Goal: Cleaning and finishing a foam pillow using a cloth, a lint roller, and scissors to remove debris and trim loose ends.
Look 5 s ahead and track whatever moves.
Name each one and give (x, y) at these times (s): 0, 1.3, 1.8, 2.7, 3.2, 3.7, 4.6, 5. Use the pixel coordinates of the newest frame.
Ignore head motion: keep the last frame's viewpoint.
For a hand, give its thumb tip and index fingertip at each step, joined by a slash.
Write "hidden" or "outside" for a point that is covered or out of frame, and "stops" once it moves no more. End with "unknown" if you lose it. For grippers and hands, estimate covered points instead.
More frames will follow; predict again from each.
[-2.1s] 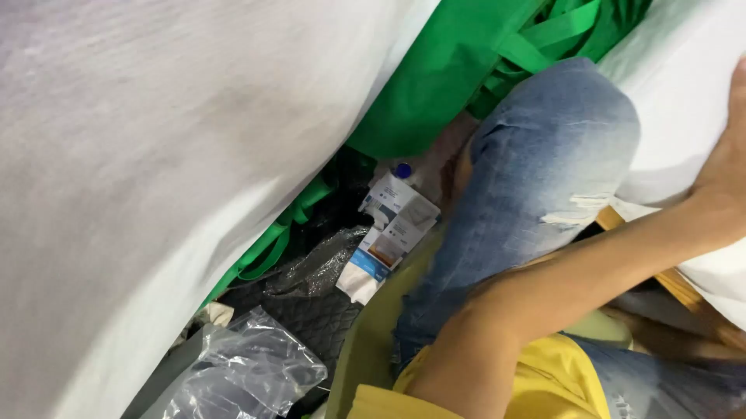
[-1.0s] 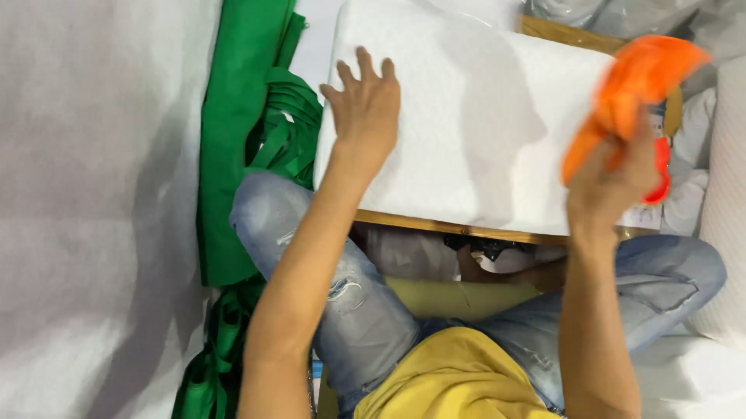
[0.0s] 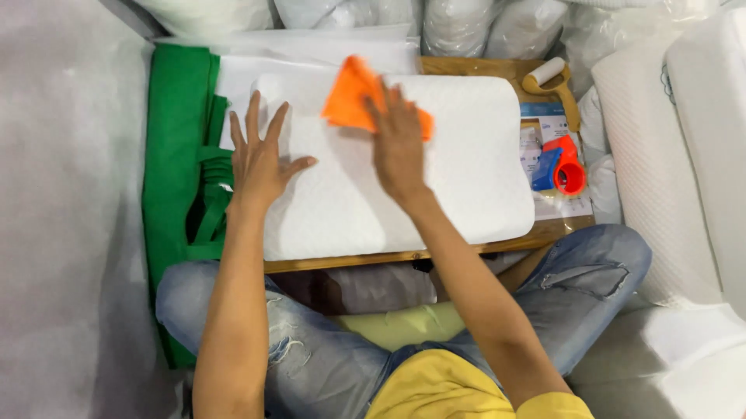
orange cloth: (367, 102) (350, 95) (494, 80) (514, 113) (446, 188) (399, 248) (515, 76) (524, 183)
left hand: (313, 161)/(283, 109) (339, 156)/(287, 101) (340, 155)/(288, 97) (342, 151)/(295, 102) (351, 166)/(333, 134) (366, 173)/(337, 135) (503, 229)/(478, 171) (499, 211)/(469, 162)
right hand: (378, 126)/(367, 97) (350, 112)/(331, 92) (492, 100)/(487, 78) (507, 146)/(509, 113) (443, 210)/(433, 187) (408, 260)/(392, 236) (513, 110)/(520, 80) (519, 216)/(520, 184)

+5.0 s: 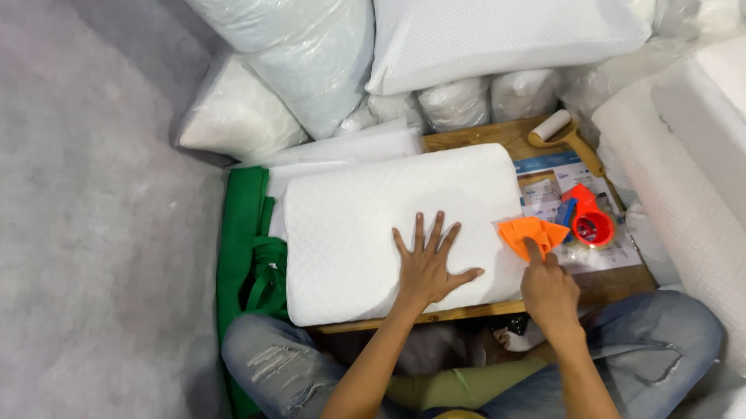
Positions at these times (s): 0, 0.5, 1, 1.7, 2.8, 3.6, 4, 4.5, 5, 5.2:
white contoured foam pillow: (406, 235) (406, 235) (406, 235) (411, 231) (416, 298) (404, 293) (404, 304) (409, 301) (413, 298) (416, 290)
orange cloth: (532, 235) (482, 154) (357, 173) (519, 161) (506, 410) (397, 207) (425, 164) (497, 291) (529, 275) (507, 216)
left hand: (484, 270)/(458, 223) (353, 212)/(331, 188) (336, 210)/(302, 194) (314, 204)/(279, 208) (362, 176)/(366, 178) (396, 234)/(387, 216) (408, 235)/(382, 213) unknown
right hand: (531, 269)/(528, 236) (490, 199)/(479, 163) (365, 183)/(351, 170) (521, 184)/(527, 166) outside/(508, 378) (405, 228)/(388, 209) (419, 185)/(429, 168) (481, 317)/(497, 299) (536, 279)/(536, 280) (506, 219)/(511, 206)

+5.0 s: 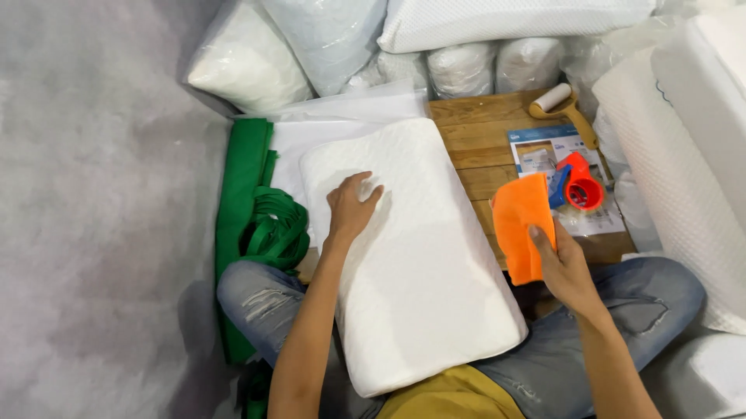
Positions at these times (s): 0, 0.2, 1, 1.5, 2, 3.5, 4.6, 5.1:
white contoured foam pillow: (408, 256) (410, 250) (386, 241) (369, 267) (362, 270) (369, 272) (371, 277) (360, 287)
orange cloth: (523, 226) (505, 175) (491, 266) (444, 354) (420, 293) (430, 225) (465, 159) (445, 188)
left hand: (380, 189)/(369, 175) (325, 199)/(297, 198) (358, 168)/(332, 137) (393, 195)/(378, 165) (393, 182)/(375, 183) (376, 181)/(372, 195) (364, 182)/(367, 194) (413, 165)/(409, 178)
right hand: (530, 228)/(529, 232) (504, 176)/(510, 166) (453, 249)/(493, 233) (435, 341)/(441, 320) (409, 331)/(402, 296) (437, 248)/(423, 234) (468, 179)/(477, 161) (462, 170)/(467, 161)

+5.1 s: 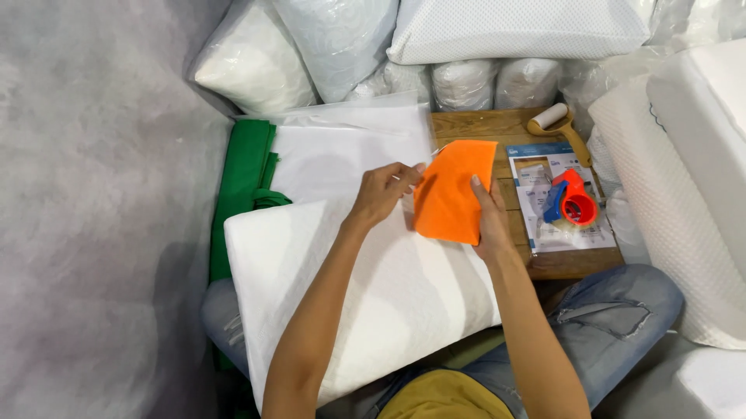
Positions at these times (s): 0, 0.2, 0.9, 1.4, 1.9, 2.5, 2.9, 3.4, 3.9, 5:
white contoured foam pillow: (364, 285) (364, 285) (364, 285) (375, 281) (372, 285) (375, 283) (372, 287) (401, 291) (390, 181) (385, 212)
orange cloth: (452, 192) (439, 193) (425, 191) (385, 195) (478, 169) (493, 216) (537, 283) (517, 232) (592, 186) (449, 201)
left hand: (422, 169)/(416, 182) (438, 168)/(428, 174) (411, 150)/(415, 153) (351, 202)/(352, 214) (380, 196)/(373, 191) (447, 220)/(445, 197) (441, 221)/(438, 195) (289, 241)/(252, 272) (226, 216)/(207, 196) (300, 232)/(285, 228)
right hand: (470, 175)/(473, 167) (448, 178)/(443, 176) (421, 189)/(429, 178) (372, 208)/(372, 194) (475, 167)/(485, 160) (488, 230)/(491, 220) (545, 277)/(546, 265) (488, 227)/(501, 229) (575, 189)/(566, 179) (448, 228)/(462, 210)

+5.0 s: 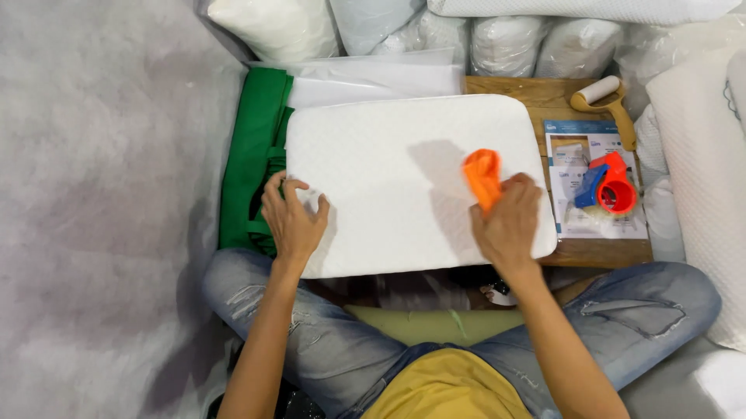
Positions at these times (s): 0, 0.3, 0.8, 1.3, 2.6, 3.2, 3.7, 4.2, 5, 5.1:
orange cloth: (484, 178) (382, 226) (547, 174) (410, 170) (426, 145) (541, 103) (400, 124) (518, 94) (560, 251) (570, 252)
left hand: (319, 197)/(304, 191) (346, 172)/(346, 154) (355, 177)/(350, 154) (382, 167)/(376, 138) (382, 167)/(379, 140) (381, 168)/(377, 141) (382, 166)/(378, 142) (405, 178)/(378, 141) stops
right hand: (478, 207)/(497, 189) (370, 247)/(359, 227) (546, 202)/(549, 185) (419, 186)/(407, 170) (434, 163)/(423, 146) (537, 130)/(537, 112) (409, 142)/(396, 129) (519, 120)/(519, 103) (559, 263)/(566, 252) (577, 257)/(573, 246)

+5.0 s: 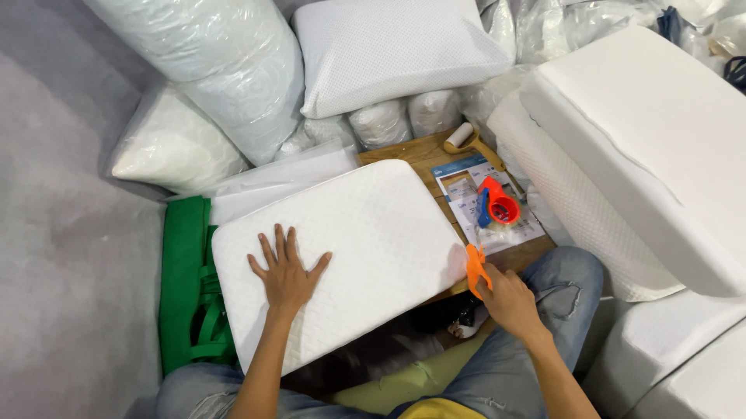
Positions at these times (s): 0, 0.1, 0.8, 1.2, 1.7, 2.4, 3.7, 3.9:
white contoured foam pillow: (338, 262) (338, 262) (334, 270) (350, 300) (359, 284) (365, 306) stops
orange cloth: (477, 270) (480, 269) (450, 241) (467, 351) (421, 301) (377, 252) (408, 226) (443, 281)
left hand: (329, 257)/(291, 232) (325, 259)/(293, 235) (256, 296)/(240, 323) (237, 257)/(219, 270) (301, 204)/(297, 202) (336, 258)/(320, 237) (344, 260)/(313, 239) (344, 262)/(312, 237)
right hand: (479, 281)/(483, 270) (484, 271)/(481, 263) (443, 254)/(453, 239) (469, 375)/(461, 352) (412, 381)/(403, 353) (403, 271)/(385, 255) (421, 254)/(407, 233) (468, 311)/(445, 283)

